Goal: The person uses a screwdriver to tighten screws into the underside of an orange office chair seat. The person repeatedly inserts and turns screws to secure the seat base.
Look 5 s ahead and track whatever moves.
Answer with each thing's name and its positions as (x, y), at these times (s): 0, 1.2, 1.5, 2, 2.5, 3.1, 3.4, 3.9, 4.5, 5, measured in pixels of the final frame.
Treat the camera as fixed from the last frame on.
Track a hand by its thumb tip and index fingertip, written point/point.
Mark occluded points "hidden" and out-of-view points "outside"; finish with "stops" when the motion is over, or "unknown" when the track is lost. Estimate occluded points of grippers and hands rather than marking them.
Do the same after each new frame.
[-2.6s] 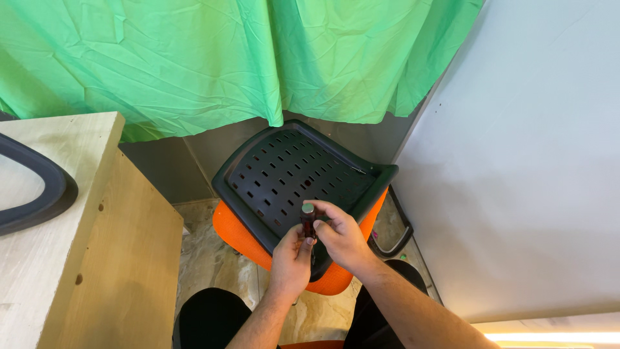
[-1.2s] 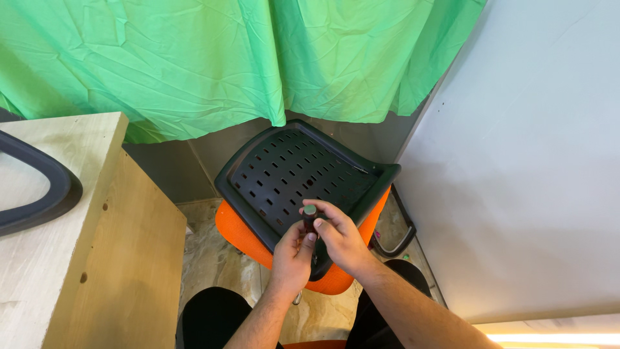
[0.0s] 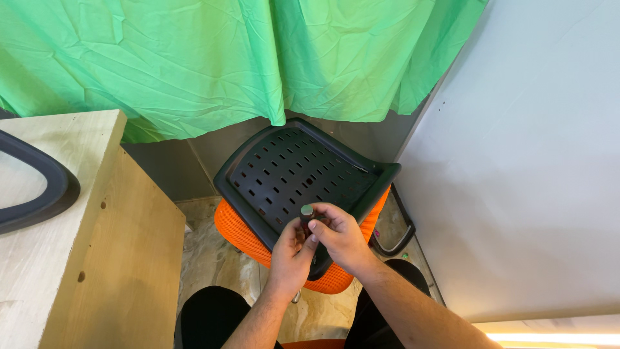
left hand: (314, 236)/(312, 219) (316, 246)/(311, 231) (315, 265)/(310, 262) (315, 257)/(310, 252) (314, 258)/(313, 252) (315, 256)/(314, 252) (314, 258)/(311, 254) (322, 242)/(312, 223) (320, 235)/(315, 222) (314, 232)/(312, 218)

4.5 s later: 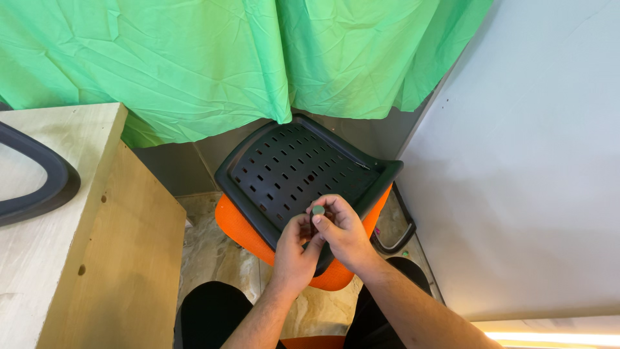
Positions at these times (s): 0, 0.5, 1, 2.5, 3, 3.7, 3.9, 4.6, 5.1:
left hand: (322, 232)/(317, 219) (316, 229)/(314, 214) (310, 228)/(318, 215) (321, 232)/(317, 217) (317, 231)/(320, 219) (317, 262)/(314, 256) (316, 259)/(311, 254) (318, 258)/(313, 253) (317, 254)/(316, 249)
right hand: (317, 215)/(313, 206) (314, 218)/(309, 208) (321, 218)/(307, 208) (315, 219)/(307, 210) (322, 221)/(312, 206) (321, 228)/(304, 199) (313, 235)/(302, 210) (320, 229)/(306, 204) (315, 228)/(310, 213)

